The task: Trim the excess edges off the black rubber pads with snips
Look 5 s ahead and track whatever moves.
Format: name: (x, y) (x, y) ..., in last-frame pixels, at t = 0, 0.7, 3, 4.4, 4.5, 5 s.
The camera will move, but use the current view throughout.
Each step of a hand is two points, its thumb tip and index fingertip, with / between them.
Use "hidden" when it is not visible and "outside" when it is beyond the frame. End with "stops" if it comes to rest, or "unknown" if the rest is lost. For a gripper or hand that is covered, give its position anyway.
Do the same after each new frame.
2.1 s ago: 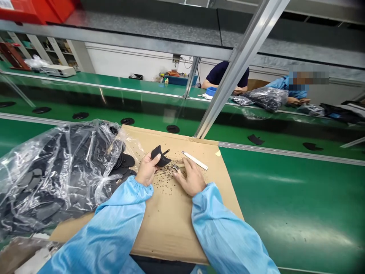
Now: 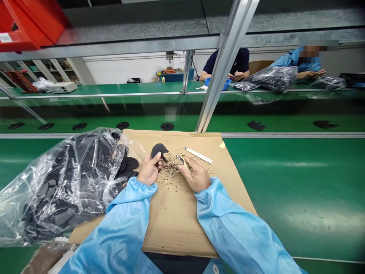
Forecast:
cream-handled snips: (182, 161) (174, 170) (188, 165) stops
notched black rubber pad: (159, 151) (163, 162) (156, 152) (171, 163) stops
oval black rubber pad: hidden hidden (145, 160) (165, 159) stops
left hand: (162, 153)/(157, 153) (166, 157)/(165, 154) (156, 152)/(159, 153) (169, 163)/(169, 158) stops
right hand: (180, 165)/(180, 157) (172, 173)/(172, 165) (141, 161)/(138, 154) (170, 162)/(174, 173) (170, 163)/(175, 174) (170, 162)/(173, 171)

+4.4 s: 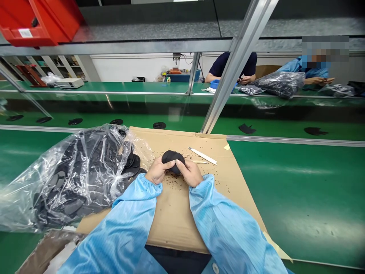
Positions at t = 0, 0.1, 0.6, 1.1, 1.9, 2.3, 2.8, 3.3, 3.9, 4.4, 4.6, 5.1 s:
notched black rubber pad: (176, 162) (176, 162) (176, 163) (171, 159) (173, 160) (172, 157) (181, 139) (185, 123) stops
oval black rubber pad: (170, 158) (170, 159) (169, 159) (170, 157) (173, 159) (171, 156) (178, 140) (185, 123) stops
notched black rubber pad: (246, 129) (246, 129) (246, 129) (246, 129) (246, 129) (246, 129) (246, 129) (246, 129) (246, 129) (246, 129) (235, 118) (249, 124)
left hand: (176, 161)/(175, 157) (176, 162)/(175, 157) (176, 162)/(175, 158) (173, 157)/(172, 154) (173, 157)/(174, 160) (173, 155)/(172, 154) (167, 152)/(164, 150) (169, 154)/(165, 152) (174, 155)/(170, 153) (176, 155)/(172, 155) stops
right hand: (176, 161)/(180, 171) (176, 161)/(181, 172) (177, 161)/(179, 170) (174, 163)/(175, 162) (176, 164)/(171, 159) (176, 163)/(173, 159) (183, 135)/(182, 138) unknown

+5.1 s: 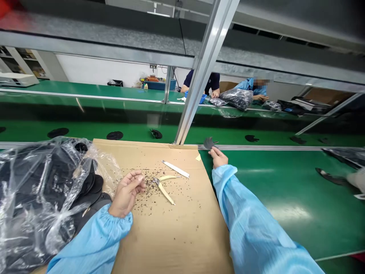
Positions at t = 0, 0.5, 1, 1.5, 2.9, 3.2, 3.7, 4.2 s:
cream-handled snips: (162, 185) (162, 185) (159, 186) (162, 185) (159, 186) (153, 192) (151, 195) (152, 197)
notched black rubber pad: (209, 143) (129, 202) (129, 185) (133, 188) (132, 181) (132, 188) (134, 197) (138, 199)
left hand: (143, 177)/(141, 173) (142, 181)/(143, 174) (139, 176)/(136, 170) (141, 178)/(140, 173) (137, 173)/(131, 169) (138, 173)/(137, 171) (142, 177)/(142, 175) (142, 177)/(143, 175)
right hand: (211, 147)/(211, 147) (151, 193)/(146, 187) (157, 190)/(160, 176) (157, 188)/(160, 173) (156, 188)/(157, 178) (150, 195)/(151, 183) (148, 199)/(147, 187) (148, 200)/(146, 191)

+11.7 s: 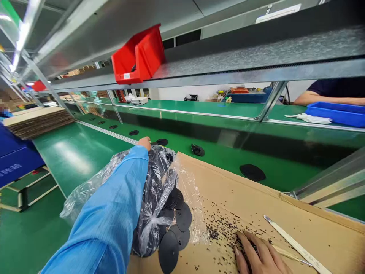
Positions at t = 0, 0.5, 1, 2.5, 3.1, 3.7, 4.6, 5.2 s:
oval black rubber pad: hidden hidden hidden outside (266, 271) outside (263, 273) (259, 272)

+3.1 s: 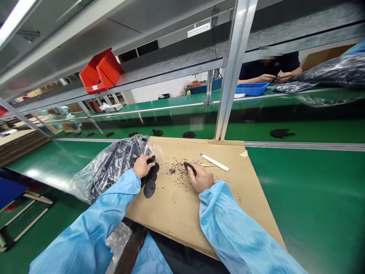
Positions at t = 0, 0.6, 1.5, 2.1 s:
left hand: (154, 163)/(152, 157) (180, 162)/(177, 157) (187, 165)/(188, 165) (186, 163)/(187, 165)
right hand: (190, 167)/(187, 163) (192, 166)/(188, 165) (189, 166)/(187, 170) (188, 166)/(191, 175)

